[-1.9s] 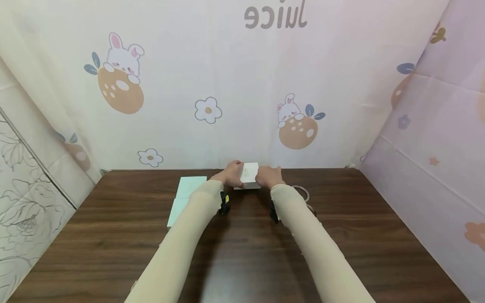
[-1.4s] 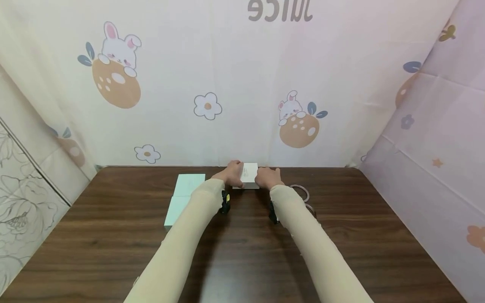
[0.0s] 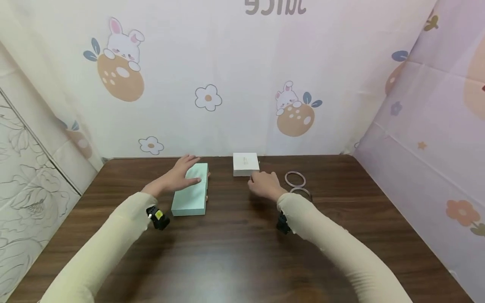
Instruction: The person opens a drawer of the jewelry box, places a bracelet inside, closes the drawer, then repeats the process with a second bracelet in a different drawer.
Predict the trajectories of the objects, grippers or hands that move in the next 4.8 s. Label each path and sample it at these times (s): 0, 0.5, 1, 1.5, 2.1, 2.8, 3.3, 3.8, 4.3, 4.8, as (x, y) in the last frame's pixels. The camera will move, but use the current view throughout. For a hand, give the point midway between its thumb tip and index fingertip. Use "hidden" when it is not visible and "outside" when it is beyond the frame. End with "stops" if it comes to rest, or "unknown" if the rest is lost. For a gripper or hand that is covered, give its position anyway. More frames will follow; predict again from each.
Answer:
light blue jewelry box with sliding drawer: (189, 199) (189, 199) (183, 202) (182, 203) (187, 202) (207, 206) (227, 210) (238, 214) stops
left hand: (206, 169) (187, 197) (187, 203) (186, 200) (191, 199) (209, 203) (227, 205) (237, 210) stops
right hand: (259, 184) (227, 193) (209, 197) (209, 200) (214, 199) (233, 202) (250, 205) (260, 211) stops

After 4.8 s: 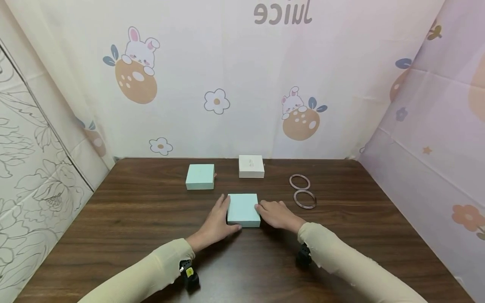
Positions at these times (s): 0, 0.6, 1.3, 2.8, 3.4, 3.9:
right hand: (266, 210) (268, 208) (268, 210) (274, 211) stops

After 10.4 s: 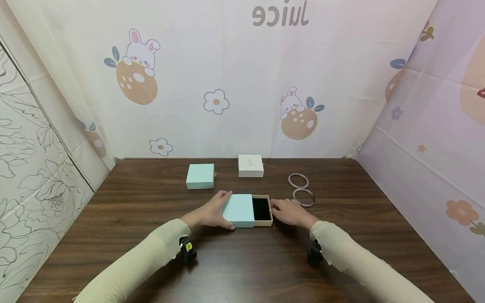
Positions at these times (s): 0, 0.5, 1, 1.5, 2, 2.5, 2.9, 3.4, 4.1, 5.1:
right hand: (280, 212) (281, 212) (282, 211) (282, 212) (282, 212) (283, 212) (292, 209) (318, 199) (324, 202) (323, 204)

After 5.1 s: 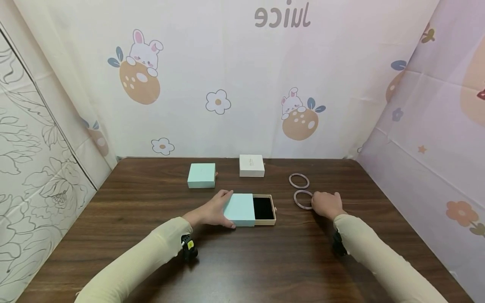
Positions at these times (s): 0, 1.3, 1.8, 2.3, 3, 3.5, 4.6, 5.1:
pale purple bangle bracelet: (304, 199) (290, 199) (282, 200) (276, 202) (270, 203) (266, 203) (262, 206) (261, 207)
right hand: (324, 205) (309, 201) (302, 201) (295, 202) (290, 203) (287, 202) (282, 204) (281, 205)

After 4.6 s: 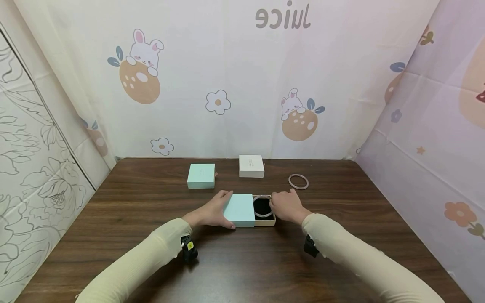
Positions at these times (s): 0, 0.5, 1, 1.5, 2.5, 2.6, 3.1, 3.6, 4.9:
right hand: (281, 205) (281, 205) (280, 205) (280, 205) (283, 213) (282, 212) (280, 212) (277, 212) (265, 212)

